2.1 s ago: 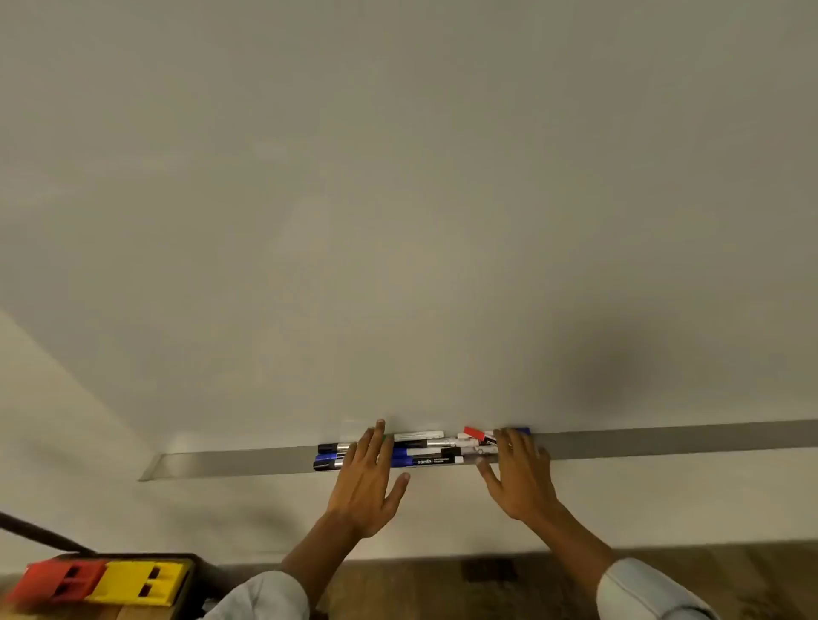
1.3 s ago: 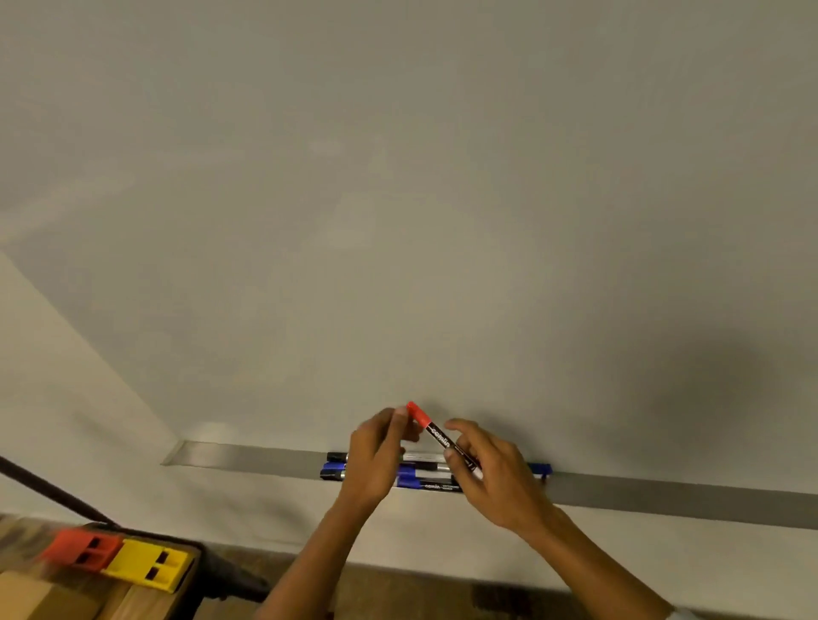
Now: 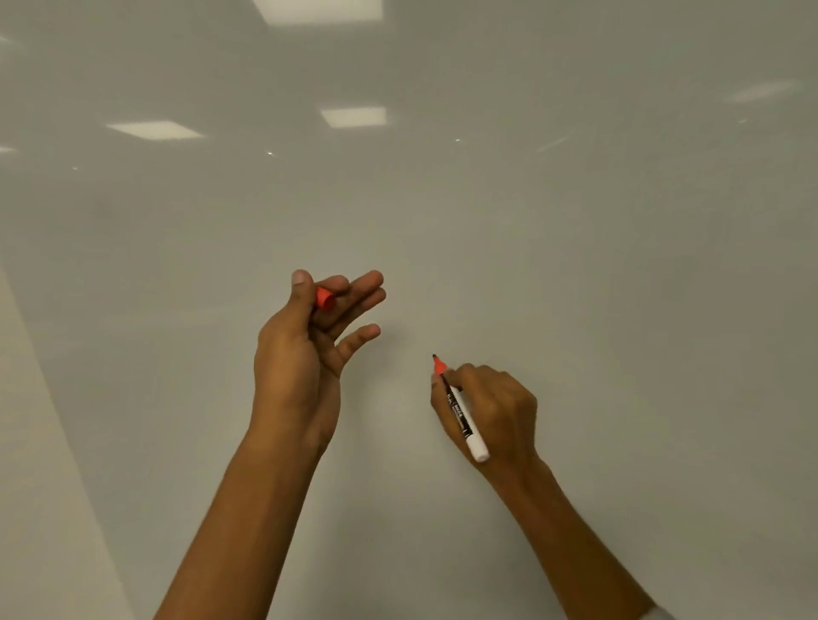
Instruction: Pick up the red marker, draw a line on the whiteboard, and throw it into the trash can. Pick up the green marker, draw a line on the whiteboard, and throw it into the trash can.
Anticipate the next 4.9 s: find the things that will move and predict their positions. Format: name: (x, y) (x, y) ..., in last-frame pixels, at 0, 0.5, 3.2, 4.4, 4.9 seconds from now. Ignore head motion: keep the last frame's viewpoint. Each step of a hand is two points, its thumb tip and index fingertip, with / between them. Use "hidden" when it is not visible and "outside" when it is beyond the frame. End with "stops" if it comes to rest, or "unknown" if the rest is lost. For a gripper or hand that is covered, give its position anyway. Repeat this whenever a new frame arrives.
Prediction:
red marker: (460, 412) (586, 359) outside hidden hidden
green marker with blue cap: outside outside outside outside (657, 555)
left hand: (300, 271)/(352, 286) (357, 301)/(403, 311) outside (581, 613)/outside (611, 566)/(622, 576)
right hand: (448, 367)/(460, 384) (550, 322)/(554, 337) outside outside (654, 525)/(635, 525)

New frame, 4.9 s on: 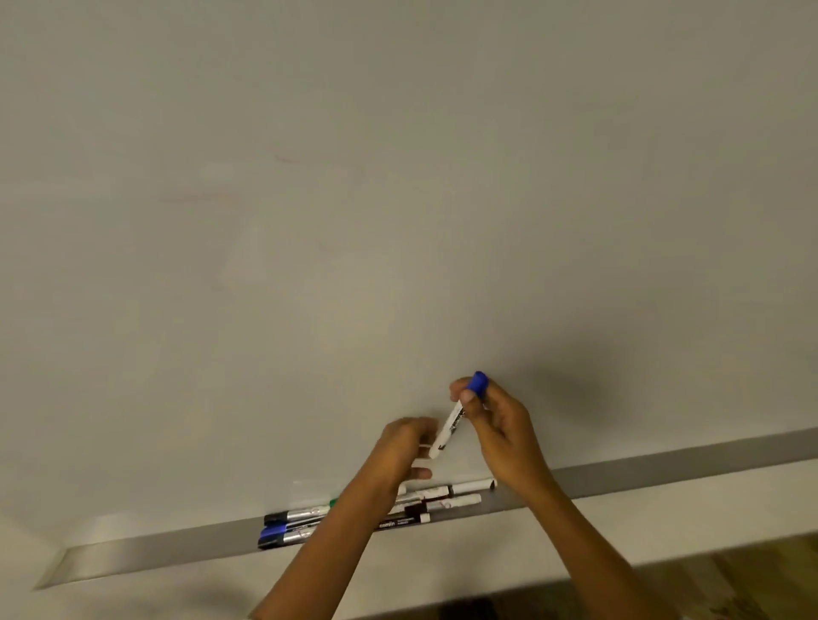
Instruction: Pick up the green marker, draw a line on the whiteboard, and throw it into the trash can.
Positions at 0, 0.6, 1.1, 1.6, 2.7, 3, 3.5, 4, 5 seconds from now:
green marker with blue cap: (456, 417) (368, 419) (319, 382) (291, 400) (368, 300) (350, 311) (425, 306) (439, 354) (480, 375)
left hand: (432, 424)/(444, 431) (332, 334)/(381, 349) (86, 260)/(162, 271) (53, 273)/(153, 273) (60, 264)/(154, 262) (67, 259)/(146, 260) (163, 264)/(198, 257) (232, 233)/(278, 218) (392, 288)/(419, 298)
right hand: (463, 389)/(451, 388) (335, 371)/(323, 365) (261, 335)/(272, 345) (214, 406)/(186, 318) (241, 256)/(267, 271) (274, 257)/(261, 261) (365, 252)/(346, 265) (339, 318)/(336, 307) (399, 335)/(408, 337)

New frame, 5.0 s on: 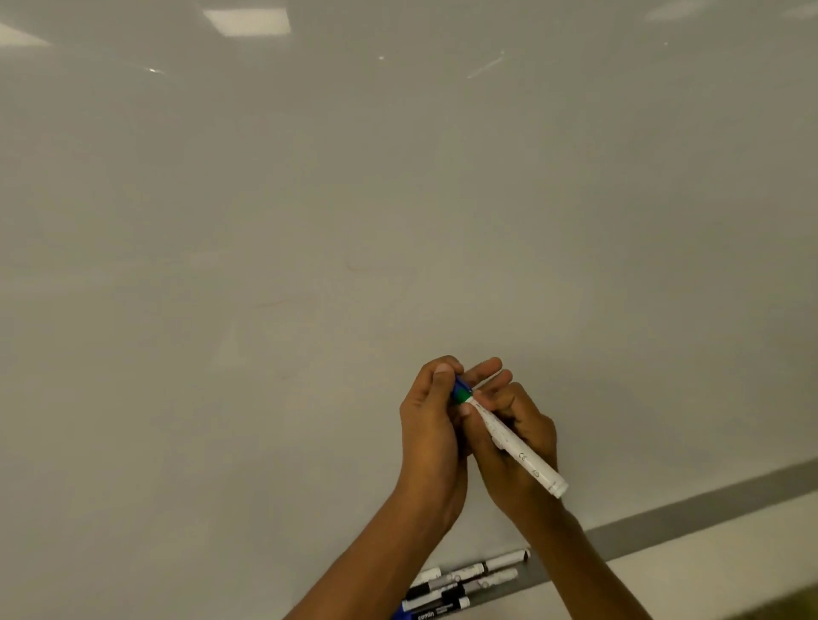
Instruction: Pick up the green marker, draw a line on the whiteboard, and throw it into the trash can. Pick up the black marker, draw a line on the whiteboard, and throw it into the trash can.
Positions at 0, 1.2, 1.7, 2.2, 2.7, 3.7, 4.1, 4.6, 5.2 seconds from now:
green marker with blue cap: (506, 437) outside outside stops
black marker with white barrel: hidden hidden hidden (470, 569) (453, 572) (436, 495) (429, 449) (376, 378) (448, 390)
left hand: (448, 366)/(474, 372) outside (683, 573)/(686, 595) (442, 542)/(455, 556) (423, 550)/(432, 566) (413, 514)/(419, 511) (414, 466)/(409, 450) (246, 403)/(253, 381) (327, 375)/(313, 340)
right hand: (464, 405)/(467, 407) outside (800, 603)/outside (539, 526)/(532, 554) (476, 548)/(474, 561) (415, 497)/(425, 504) (411, 434)/(419, 454) (361, 354)/(367, 338) (432, 363)/(427, 374)

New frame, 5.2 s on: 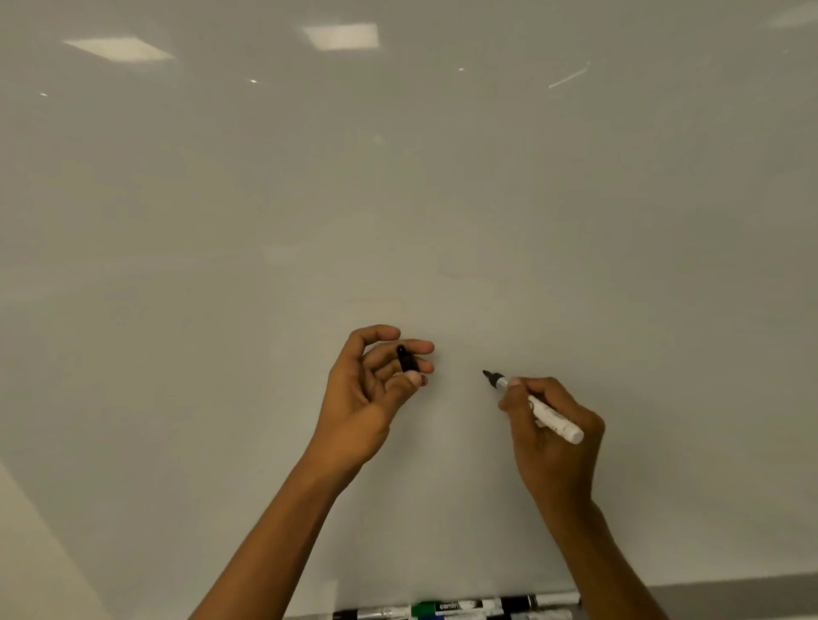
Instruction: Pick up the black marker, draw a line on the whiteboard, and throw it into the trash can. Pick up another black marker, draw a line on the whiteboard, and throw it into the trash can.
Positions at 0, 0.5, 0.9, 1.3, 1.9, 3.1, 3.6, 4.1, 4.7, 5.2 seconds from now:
black marker with white barrel: (536, 408) (652, 446) (706, 503) outside outside hidden hidden hidden hidden hidden
black marker with red-printed white barrel: (534, 619) (534, 619) (534, 619) (534, 619) (534, 619) (530, 617) (529, 526) (532, 452) (494, 404) (513, 391)
left hand: (411, 375)/(402, 338) (526, 410)/(538, 387) (609, 453)/(628, 444) (711, 540)/(725, 525) outside (501, 574)/(507, 601) (513, 537)/(516, 538) (508, 468)/(519, 462) (470, 426)/(469, 443) (500, 405)/(451, 444)
right hand: (518, 377)/(509, 388) (617, 425)/(605, 435) (668, 476)/(660, 477) (755, 561)/(761, 561) outside (549, 592)/(556, 607) (540, 510)/(550, 515) (500, 436)/(499, 452) (464, 403)/(457, 414) (488, 378)/(488, 382)

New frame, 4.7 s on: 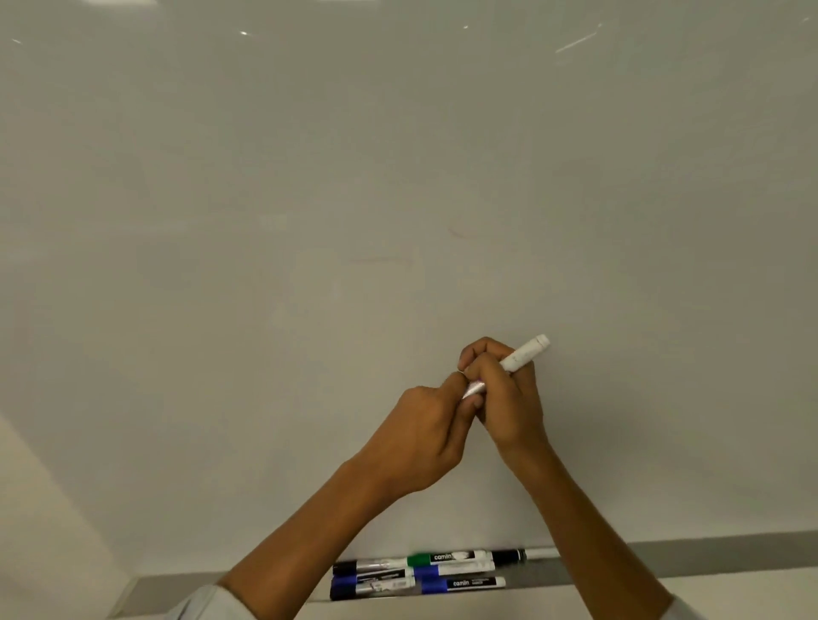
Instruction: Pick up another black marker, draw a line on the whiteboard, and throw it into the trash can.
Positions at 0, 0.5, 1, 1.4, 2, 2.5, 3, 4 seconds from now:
black marker with red-printed white barrel: (501, 367) (522, 354) (492, 361) (547, 322) (586, 386) (572, 384) (628, 425) outside
left hand: (477, 388)/(474, 404) (509, 367)/(458, 404) (384, 288)/(417, 290) (418, 300)/(444, 293) (524, 321)/(515, 280) (586, 419)/(561, 313) (592, 418)/(586, 403) outside
right hand: (471, 366)/(464, 376) (496, 341)/(497, 344) (472, 325)/(486, 320) (531, 287)/(538, 288) (524, 354)/(530, 361) (518, 370)/(514, 376) (588, 409)/(580, 412) outside

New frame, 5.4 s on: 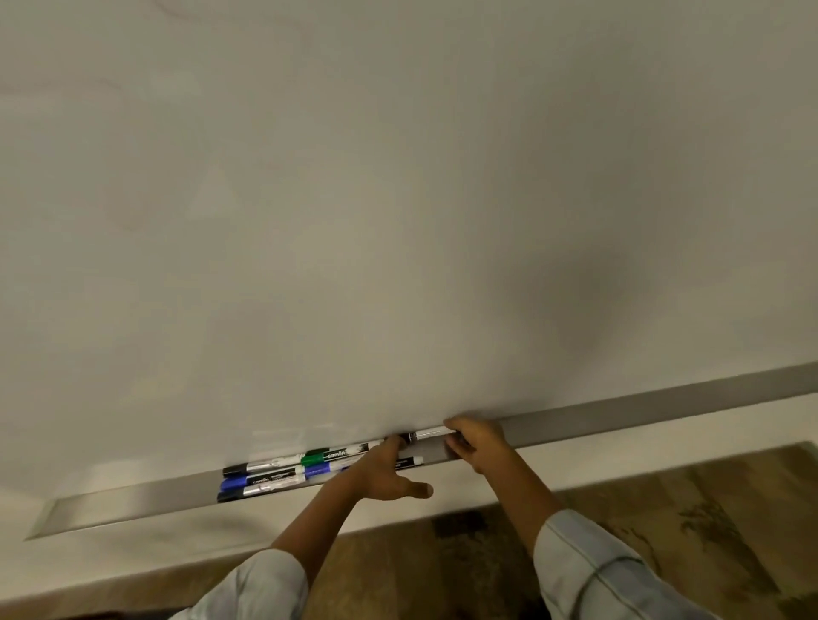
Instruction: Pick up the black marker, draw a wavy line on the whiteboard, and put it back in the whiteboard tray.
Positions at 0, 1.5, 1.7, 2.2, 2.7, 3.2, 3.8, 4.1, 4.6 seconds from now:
black marker with striped neck: (423, 435) (430, 294) (416, 191) (369, 307) (423, 291) (372, 320) (285, 358) (252, 359) (172, 413)
left hand: (433, 487)/(412, 442) (306, 326)/(307, 303) (198, 290)/(210, 291) (198, 259)/(212, 250) (272, 288)/(234, 230) (229, 351)/(201, 325) (161, 385)/(143, 366) (145, 399)/(126, 392) (103, 437)/(97, 421)
right hand: (442, 426)/(449, 427) (379, 268)/(370, 273) (338, 141)/(346, 155) (313, 260)/(332, 281) (372, 245)/(366, 274) (307, 298)/(281, 339) (187, 345)/(203, 373) (104, 350)/(129, 378) (156, 404)/(167, 403)

